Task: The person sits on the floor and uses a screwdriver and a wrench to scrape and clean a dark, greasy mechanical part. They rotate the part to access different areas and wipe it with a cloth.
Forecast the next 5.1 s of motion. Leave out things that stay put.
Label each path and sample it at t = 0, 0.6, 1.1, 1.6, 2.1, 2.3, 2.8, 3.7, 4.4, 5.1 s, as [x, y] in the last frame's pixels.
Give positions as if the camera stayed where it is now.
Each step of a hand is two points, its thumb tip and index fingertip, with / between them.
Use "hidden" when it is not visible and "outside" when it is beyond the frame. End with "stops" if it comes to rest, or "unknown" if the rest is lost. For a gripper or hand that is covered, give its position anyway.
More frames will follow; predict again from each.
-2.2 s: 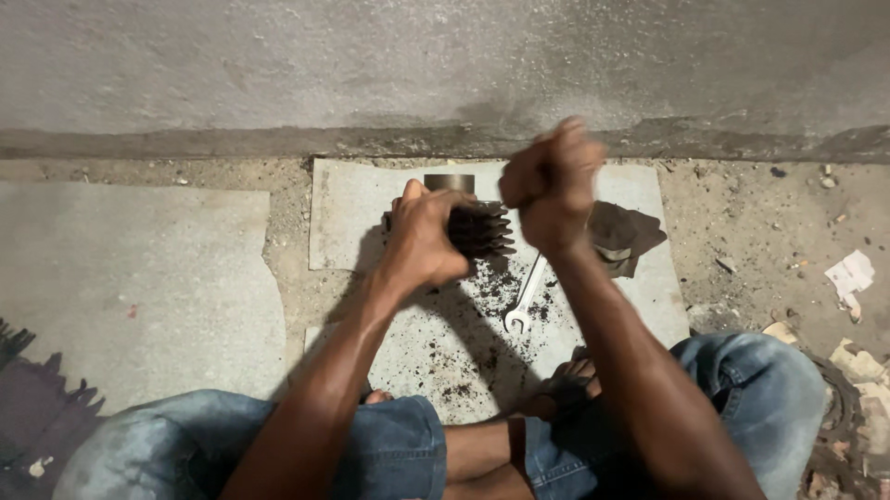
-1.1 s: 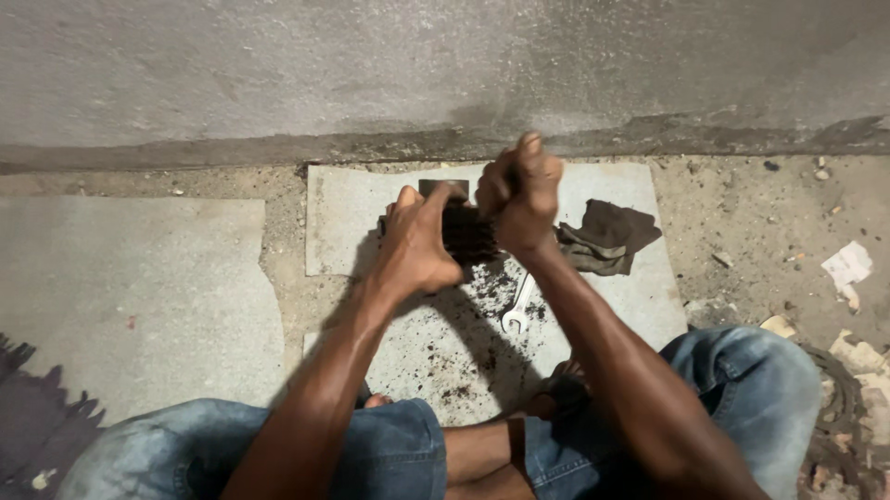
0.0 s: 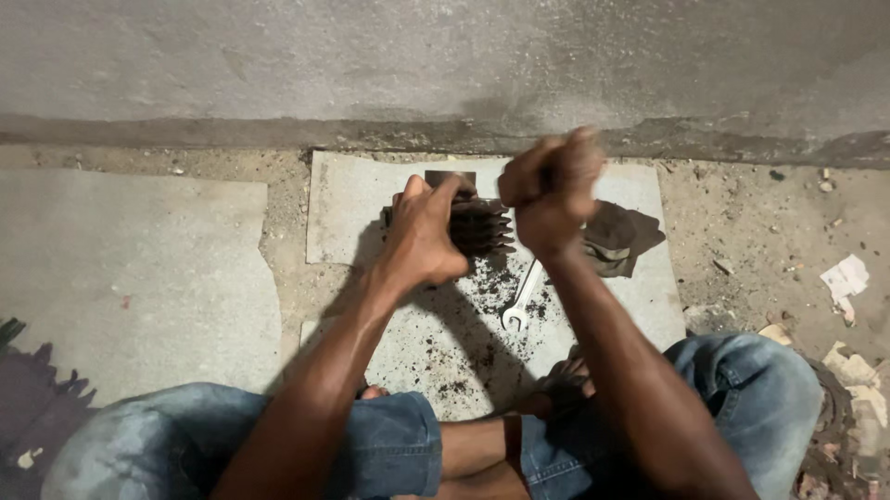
dark finned engine cylinder block: [455, 225] [456, 227] [453, 233] [454, 225] [434, 207] [439, 216] [449, 251] stops
flat metal scraper blade: [502, 207] [508, 199] [536, 185] [559, 173] [579, 164] [578, 171] [522, 188] [487, 187] [483, 183] [521, 183]
left hand: [465, 255]/[475, 189] [455, 261]/[468, 195] [463, 261]/[471, 202] [452, 259]/[459, 194] [442, 239]/[437, 189] [440, 253]/[442, 199] [455, 267]/[453, 212] [450, 261]/[431, 207] [450, 260]/[446, 214] [450, 257]/[446, 209]
right hand: [585, 152]/[535, 198] [603, 144]/[546, 193] [564, 157]/[537, 202] [583, 144]/[538, 194] [661, 123]/[604, 129] [643, 117]/[589, 127] [600, 109]/[557, 169] [557, 105]/[527, 167] [548, 107]/[520, 158] [630, 112]/[579, 157]

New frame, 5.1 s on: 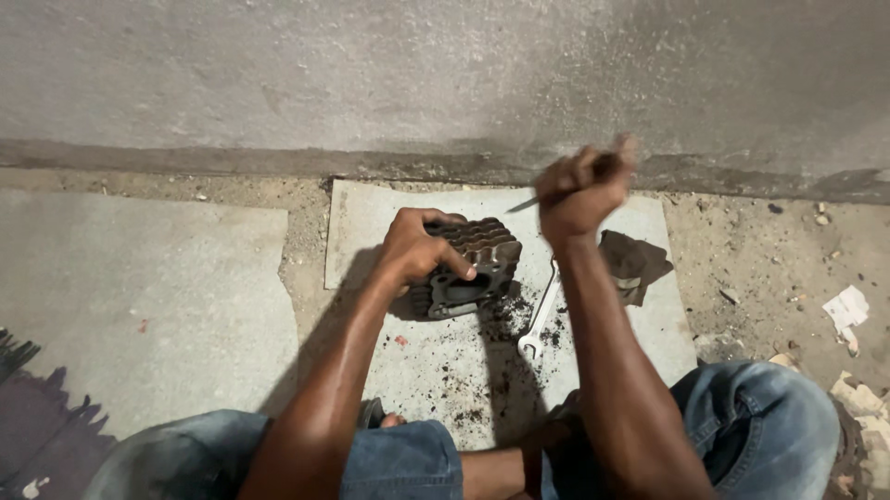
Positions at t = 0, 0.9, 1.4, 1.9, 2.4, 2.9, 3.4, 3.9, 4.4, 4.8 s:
flat metal scraper blade: [537, 200] [534, 201] [534, 199] [577, 205] [575, 205] [562, 204] [544, 217] [562, 219] [532, 245] [528, 244]
right hand: [644, 136]/[593, 176] [635, 140]/[585, 180] [634, 132]/[590, 177] [670, 183]/[615, 204] [669, 183]/[615, 204] [648, 181]/[599, 203] [581, 203]/[561, 209] [594, 246]/[579, 214] [550, 250]/[526, 243] [545, 249]/[530, 251]

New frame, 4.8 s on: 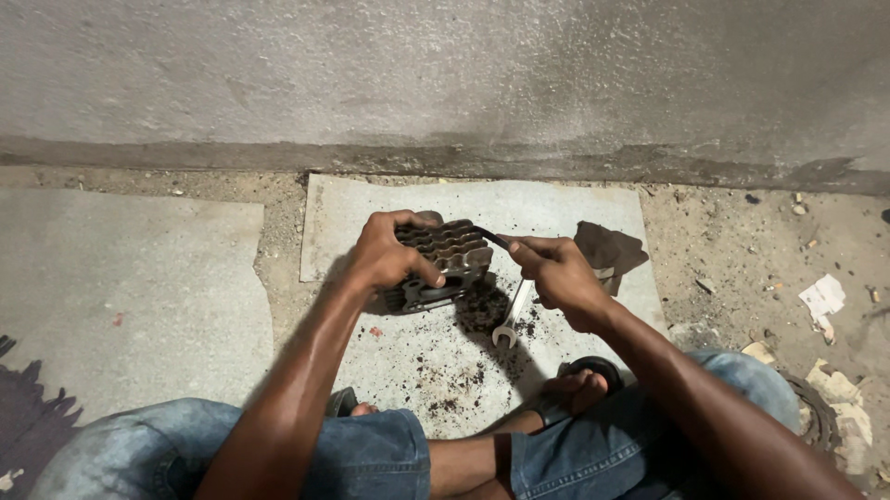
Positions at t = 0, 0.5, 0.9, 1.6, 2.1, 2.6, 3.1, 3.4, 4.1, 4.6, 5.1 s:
flat metal scraper blade: [498, 240] [498, 239] [500, 243] [502, 250] [496, 242] [493, 236] [504, 250] [504, 241] [492, 249] [482, 256] [477, 250]
right hand: [512, 245]/[501, 248] [507, 244]/[508, 240] [500, 244]/[507, 245] [516, 258]/[502, 256] [507, 248]/[507, 248] [501, 243]/[500, 239] [522, 257]/[511, 256] [505, 247]/[501, 242] [486, 244]/[493, 242] [501, 264]/[500, 268] [504, 258]/[489, 248]

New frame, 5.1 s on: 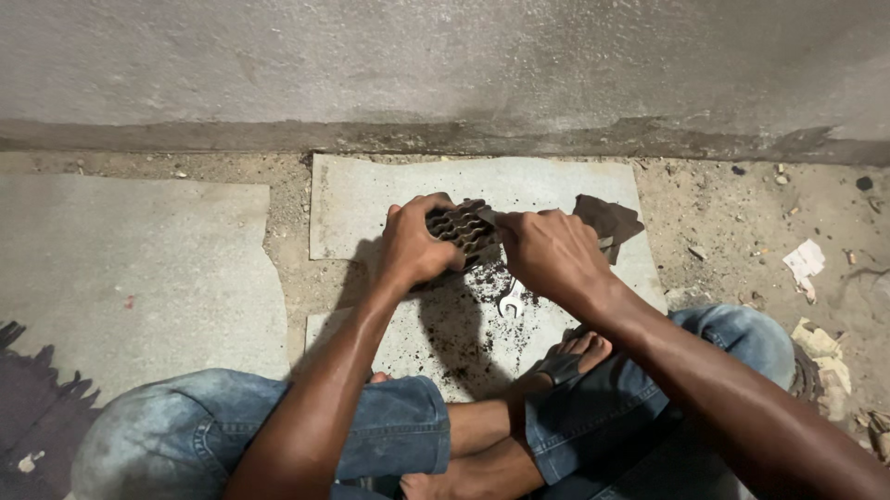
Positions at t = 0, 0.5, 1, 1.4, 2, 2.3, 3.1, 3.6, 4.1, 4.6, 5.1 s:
dark finned engine cylinder block: [446, 237] [453, 237] [447, 244] [454, 241] [456, 234] [453, 235] [463, 243] [468, 247] [472, 252] [468, 255] [465, 250]
flat metal scraper blade: [491, 218] [493, 223] [495, 226] [497, 229] [497, 215] [500, 222] [507, 241] [500, 247] stops
left hand: [455, 263]/[449, 211] [452, 262]/[464, 212] [465, 249]/[462, 216] [456, 263]/[457, 211] [455, 258]/[460, 211] [455, 258]/[466, 214] [460, 267]/[480, 219] [469, 280]/[483, 224] [473, 280]/[473, 256] [481, 279]/[486, 240] [472, 276]/[483, 227]
right hand: [518, 224]/[501, 217] [513, 228]/[501, 225] [497, 226]/[498, 222] [519, 240]/[510, 229] [521, 222]/[507, 215] [507, 216]/[496, 222] [532, 259]/[526, 247] [514, 261]/[506, 244] [514, 239]/[516, 244] [523, 253]/[515, 250] [511, 252]/[508, 247]

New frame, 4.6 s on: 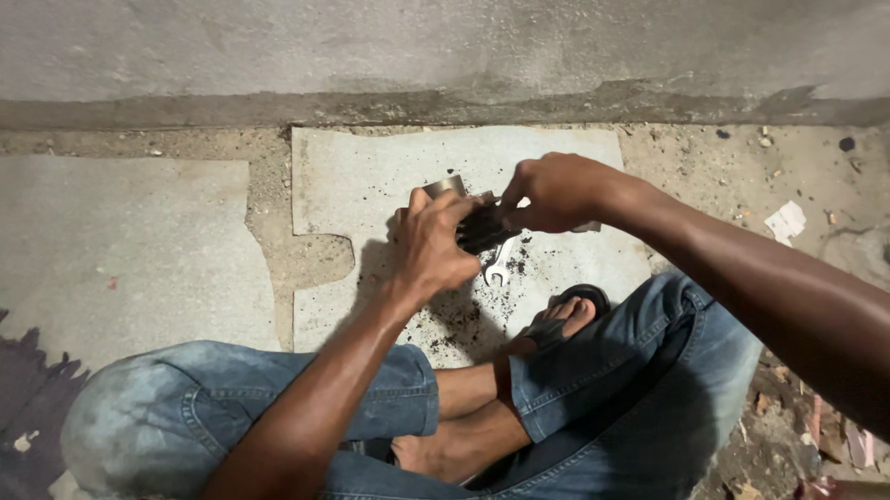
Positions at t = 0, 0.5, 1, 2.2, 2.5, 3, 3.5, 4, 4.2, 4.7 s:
left hand: [473, 248]/[477, 210] [465, 246]/[474, 197] [477, 242]/[475, 198] [474, 247]/[465, 197] [468, 246]/[472, 196] [457, 259]/[482, 207] [461, 253]/[477, 207] [460, 264]/[487, 222] [463, 254]/[486, 214] [461, 248]/[473, 208]
right hand: [514, 220]/[506, 219] [502, 220]/[500, 216] [494, 235]/[496, 213] [490, 252]/[495, 221] [509, 231]/[504, 218] [516, 222]/[510, 225] [503, 228]/[496, 223] [520, 233]/[513, 232] [514, 235]/[510, 231] [501, 228]/[496, 224]

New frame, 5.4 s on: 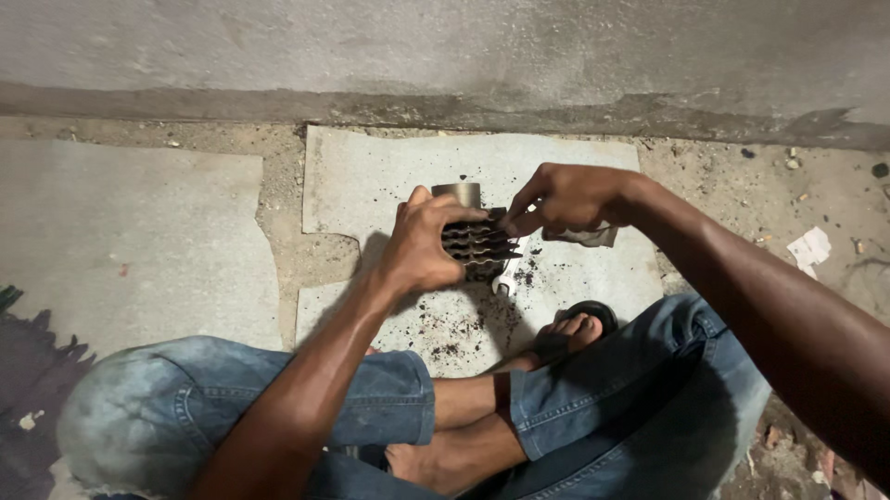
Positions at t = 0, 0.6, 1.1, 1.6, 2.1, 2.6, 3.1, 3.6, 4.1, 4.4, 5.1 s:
dark finned engine cylinder block: [466, 237] [462, 228] [467, 233] [463, 233] [461, 231] [468, 232] [469, 233] [458, 222] [446, 208] [441, 213] [424, 152]
flat metal scraper blade: [502, 226] [506, 235] [510, 240] [505, 229] [506, 237] [526, 233] [520, 225] [521, 224] [538, 161] [535, 177] [542, 168]
left hand: [481, 257]/[486, 220] [463, 257]/[477, 213] [465, 263]/[486, 217] [470, 255]/[475, 210] [468, 257]/[482, 218] [459, 257]/[481, 213] [454, 265]/[481, 218] [462, 243]/[472, 204] [448, 242]/[421, 181] [444, 251]/[401, 195] [420, 155]/[422, 146]
right hand: [508, 235]/[502, 233] [497, 245]/[498, 236] [517, 251]/[511, 242] [512, 238]/[505, 235] [503, 246]/[506, 234] [529, 244]/[535, 232] [528, 231]/[532, 228] [506, 227]/[512, 215] [546, 181]/[541, 167] [542, 201]/[536, 166] [549, 177]/[547, 158]

